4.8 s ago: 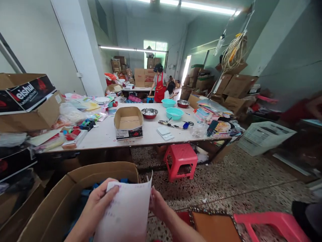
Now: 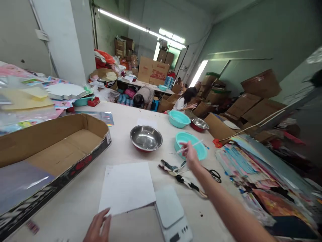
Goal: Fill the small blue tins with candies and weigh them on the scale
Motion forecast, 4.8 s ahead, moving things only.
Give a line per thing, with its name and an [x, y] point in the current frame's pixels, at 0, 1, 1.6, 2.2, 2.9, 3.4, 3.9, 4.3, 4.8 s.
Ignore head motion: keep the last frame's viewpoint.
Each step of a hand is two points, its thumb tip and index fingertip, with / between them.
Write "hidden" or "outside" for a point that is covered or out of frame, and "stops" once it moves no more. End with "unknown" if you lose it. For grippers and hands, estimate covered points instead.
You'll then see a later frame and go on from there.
clear pen: [190, 147] [153, 179] [127, 185] [126, 185] [126, 185] [126, 184] [128, 174] [123, 173] [122, 174]
left hand: [115, 215]/[114, 208] [91, 206]/[90, 212] [100, 201]/[102, 198] [90, 189]/[90, 188] [102, 184]/[105, 177] [104, 184]/[105, 179] stops
right hand: [191, 139]/[180, 144] [145, 174]/[143, 175] [125, 181]/[126, 173] [123, 183]/[124, 175] [123, 184]/[124, 175] [123, 184]/[123, 176] [123, 170]/[121, 169] [114, 172]/[116, 171] [115, 173]/[115, 173]

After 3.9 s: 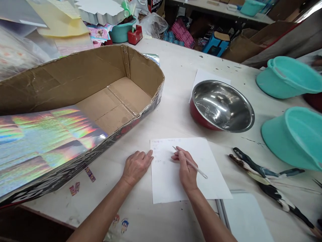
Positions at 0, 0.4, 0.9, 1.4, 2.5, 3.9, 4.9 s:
clear pen: [190, 163] [179, 156] [178, 157] [176, 156] stops
right hand: [182, 153]/[177, 148] [166, 149]/[167, 148] [166, 150]/[166, 149] [163, 151]/[163, 151] stops

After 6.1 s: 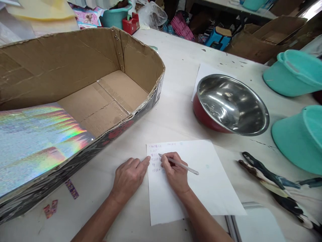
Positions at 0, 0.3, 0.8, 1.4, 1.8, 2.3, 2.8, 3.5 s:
clear pen: [179, 165] [179, 164] [178, 163] [184, 163] [253, 223] hidden hidden hidden
left hand: [146, 165]/[149, 158] [146, 164]/[149, 157] [146, 164]/[149, 157] [146, 165]/[149, 158] outside/[127, 229] unknown
right hand: [164, 156]/[163, 160] [164, 156]/[163, 160] [164, 156]/[163, 161] [169, 158]/[169, 162] [226, 219]/[215, 205] unknown

